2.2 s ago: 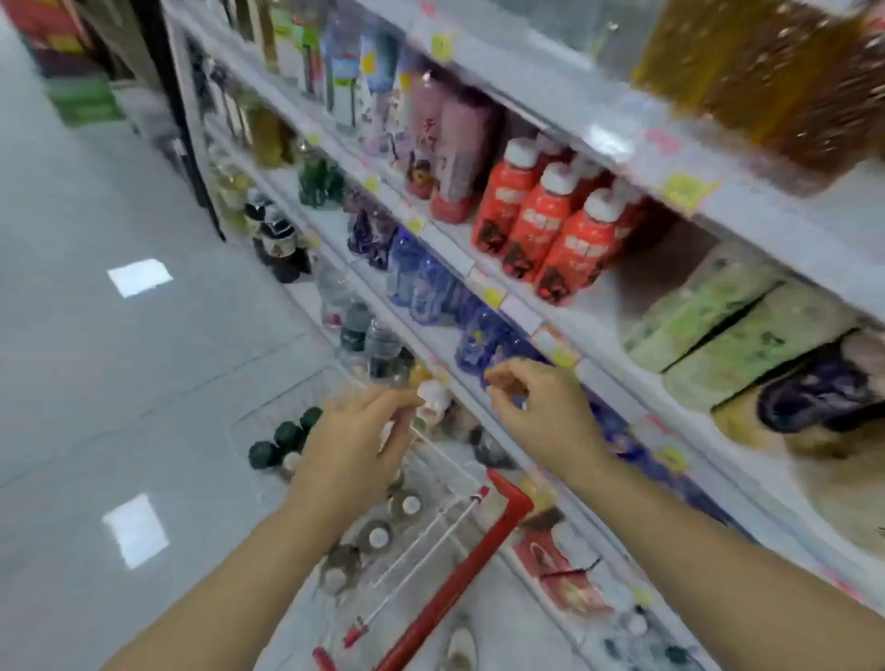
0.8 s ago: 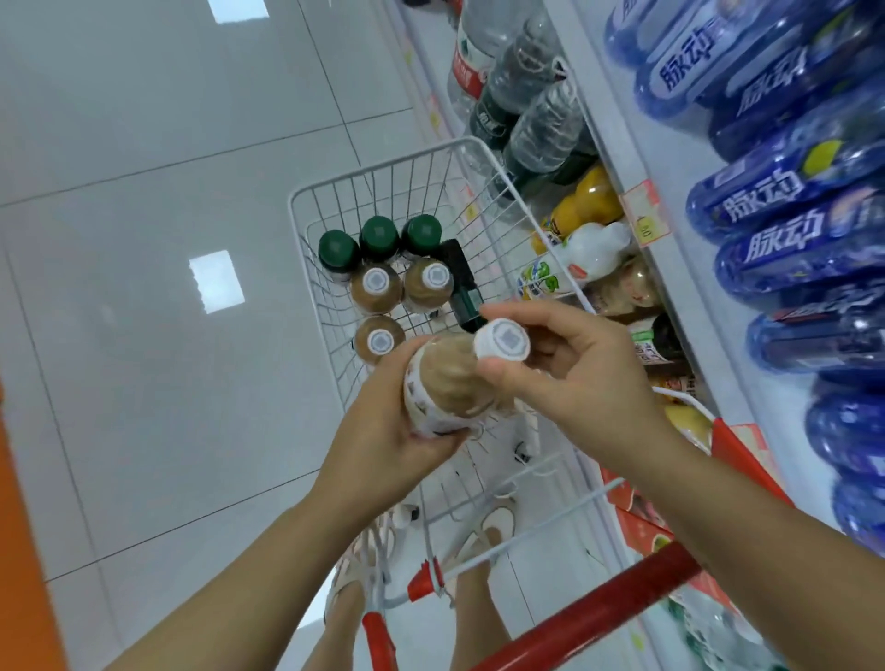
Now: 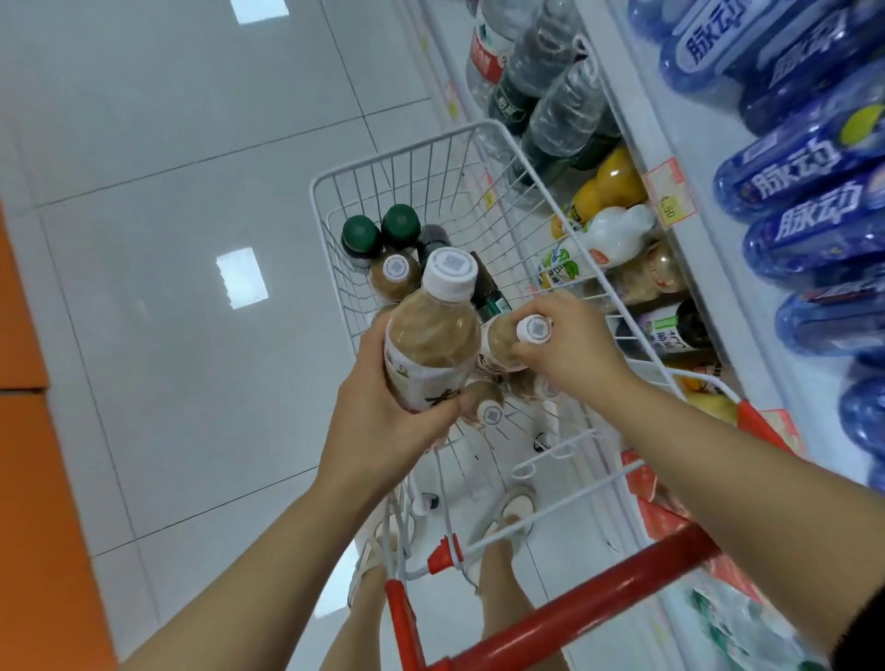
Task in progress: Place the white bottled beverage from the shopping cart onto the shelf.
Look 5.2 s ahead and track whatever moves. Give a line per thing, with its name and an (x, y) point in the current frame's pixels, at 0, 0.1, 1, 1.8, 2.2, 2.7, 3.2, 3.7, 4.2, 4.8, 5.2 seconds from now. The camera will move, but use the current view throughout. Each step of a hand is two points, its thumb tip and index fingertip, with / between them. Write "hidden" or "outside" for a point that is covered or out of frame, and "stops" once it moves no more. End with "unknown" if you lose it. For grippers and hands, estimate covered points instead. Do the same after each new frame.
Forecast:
white-label latte bottle: (431, 339) (451, 331) hidden hidden hidden hidden hidden hidden hidden hidden hidden
white-label latte bottle: (507, 342) (537, 339) hidden hidden hidden hidden hidden hidden hidden hidden hidden
left hand: (487, 397)/(423, 302) (502, 404)/(440, 295) unknown
right hand: (515, 346)/(506, 324) (541, 335)/(537, 305) unknown

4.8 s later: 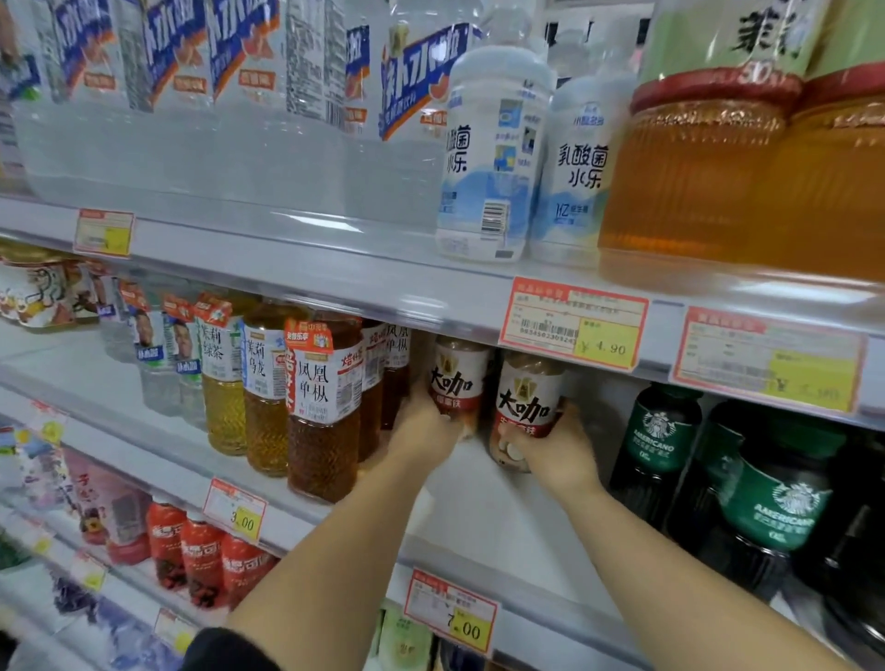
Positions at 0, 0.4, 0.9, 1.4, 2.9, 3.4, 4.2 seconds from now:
white-label latte bottle: (527, 408) (512, 399) stops
left hand: (468, 417)/(429, 372) (470, 410)/(428, 370) (432, 460)/(437, 418) outside outside outside outside
right hand: (499, 428)/(542, 405) (484, 416)/(527, 396) (471, 458)/(493, 416) outside outside outside outside

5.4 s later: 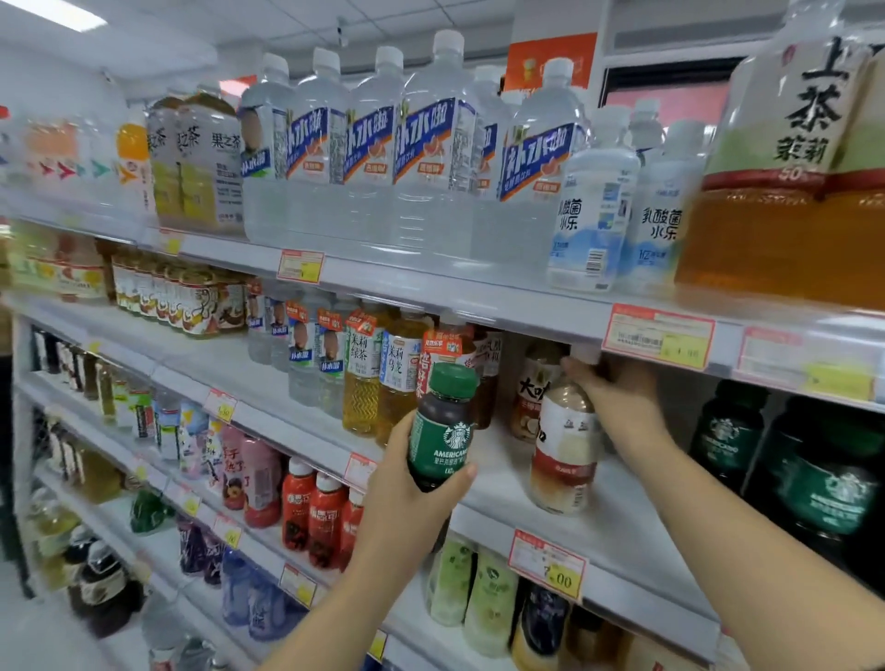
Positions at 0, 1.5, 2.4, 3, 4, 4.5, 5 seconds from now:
white-label latte bottle: (566, 440) (534, 399) stops
green-capped Starbucks coffee bottle: (442, 426) (638, 443) (682, 478) (709, 479) (717, 471) (735, 436) (735, 436)
green-capped Starbucks coffee bottle: (827, 484) (827, 484) (827, 484) (826, 499) (810, 487) (783, 505) hidden
left hand: (477, 466)/(445, 410) (677, 495)/(670, 431) (722, 522)/(712, 462) (772, 525)/(701, 426) (756, 504)/(731, 438) (451, 578)/(469, 551) outside
right hand: (563, 355)/(579, 347) (699, 540)/(684, 517) (823, 561)/(861, 548) (797, 535)/(856, 471) (780, 518)/(818, 456) (491, 618)/(474, 603) outside

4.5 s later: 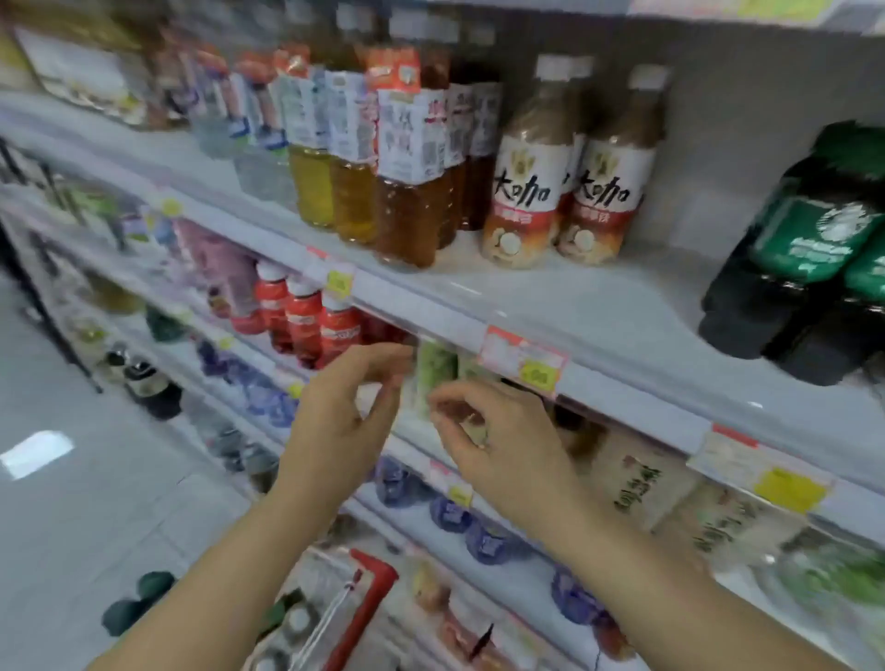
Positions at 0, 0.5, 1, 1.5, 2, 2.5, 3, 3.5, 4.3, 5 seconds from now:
white-label latte bottle: hidden (221, 614) (269, 626) (152, 600) (90, 616) (101, 591) (105, 593) (40, 467) (556, 206) (626, 204)
green-capped Starbucks coffee bottle: hidden (247, 633) (247, 633) (247, 633) (247, 633) (256, 619) (241, 611) (178, 485) (786, 228) (827, 287)
left hand: (395, 377)/(415, 350) (105, 632)/(126, 612) outside/(138, 666) (165, 657)/(150, 591) (122, 635)/(98, 623) (127, 613)/(115, 604) (133, 615)/(113, 607) (94, 511)/(73, 469) (563, 300)/(539, 169) (653, 273)/(591, 183)
right hand: (436, 416)/(420, 401) (230, 597)/(232, 588) (274, 632)/(288, 614) (162, 578)/(161, 561) (241, 624)/(257, 619) (244, 622)/(292, 594) (237, 597)/(251, 608) (160, 479)/(220, 450) (644, 275)/outside (725, 321)/(869, 243)

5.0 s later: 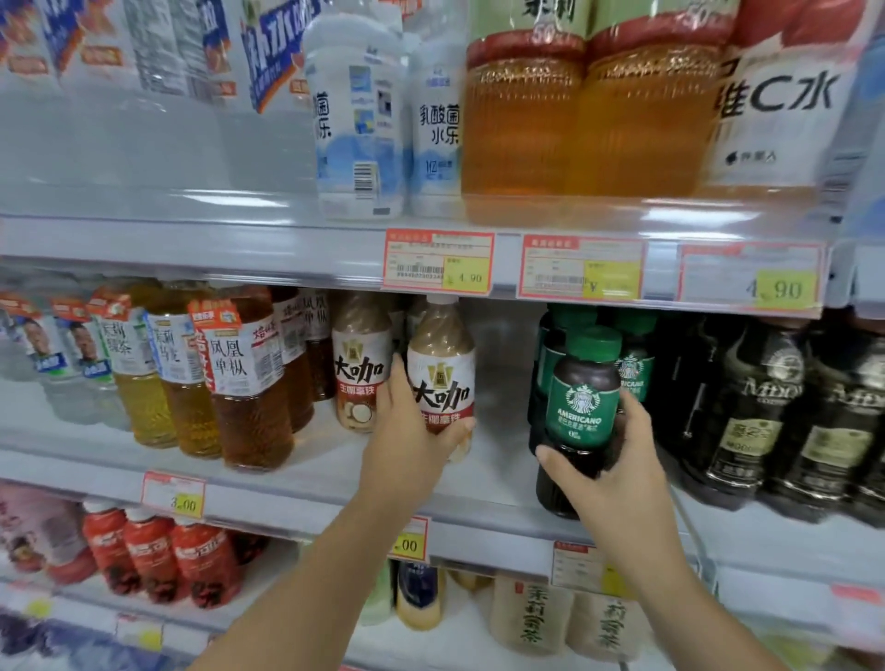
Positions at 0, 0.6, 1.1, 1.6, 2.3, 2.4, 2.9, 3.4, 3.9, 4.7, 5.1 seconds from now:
white-label latte bottle: (441, 374) (438, 358) (426, 357) (420, 359) stops
green-capped Starbucks coffee bottle: (579, 419) (576, 414) (574, 412) (568, 397) stops
green-capped Starbucks coffee bottle: outside outside outside outside outside outside outside outside outside outside (727, 546)
left hand: (479, 418)/(415, 353) (427, 412)/(451, 374) (408, 416)/(429, 376) (366, 511)/(383, 479) outside outside outside outside outside outside/(37, 575) (381, 604)/(385, 500)
right hand: (535, 451)/(595, 377) (547, 457)/(577, 398) (546, 459)/(577, 397) (506, 484)/(538, 426) outside outside outside outside outside (182, 588)/(237, 621) (735, 451)/(816, 448)

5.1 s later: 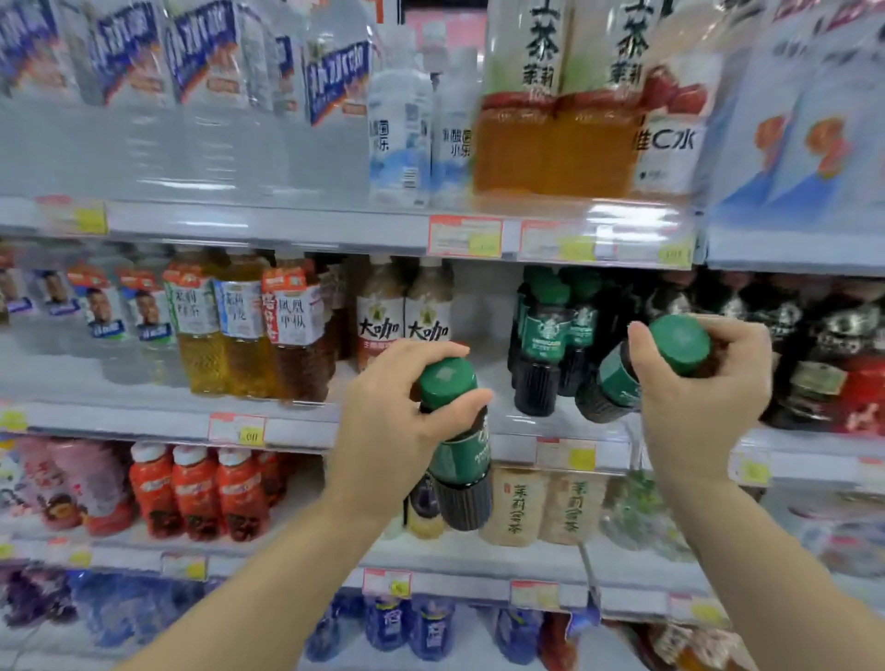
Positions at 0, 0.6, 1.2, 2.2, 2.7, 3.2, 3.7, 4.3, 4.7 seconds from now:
green-capped Starbucks coffee bottle: (639, 368) (594, 350) (593, 338) (593, 338) (593, 338) hidden hidden hidden hidden
green-capped Starbucks coffee bottle: (458, 443) (534, 403) (608, 387) (635, 357) (623, 359) hidden hidden hidden hidden
left hand: (483, 389)/(470, 355) (548, 357)/(531, 331) (636, 346)/(621, 315) (579, 399)/(575, 342) (356, 565)/(361, 540) outside outside outside outside
right hand: (641, 319)/(679, 321) (576, 309)/(603, 290) (592, 449)/(592, 360) (612, 377)/(640, 334) (406, 556)/(400, 557) outside outside outside outside

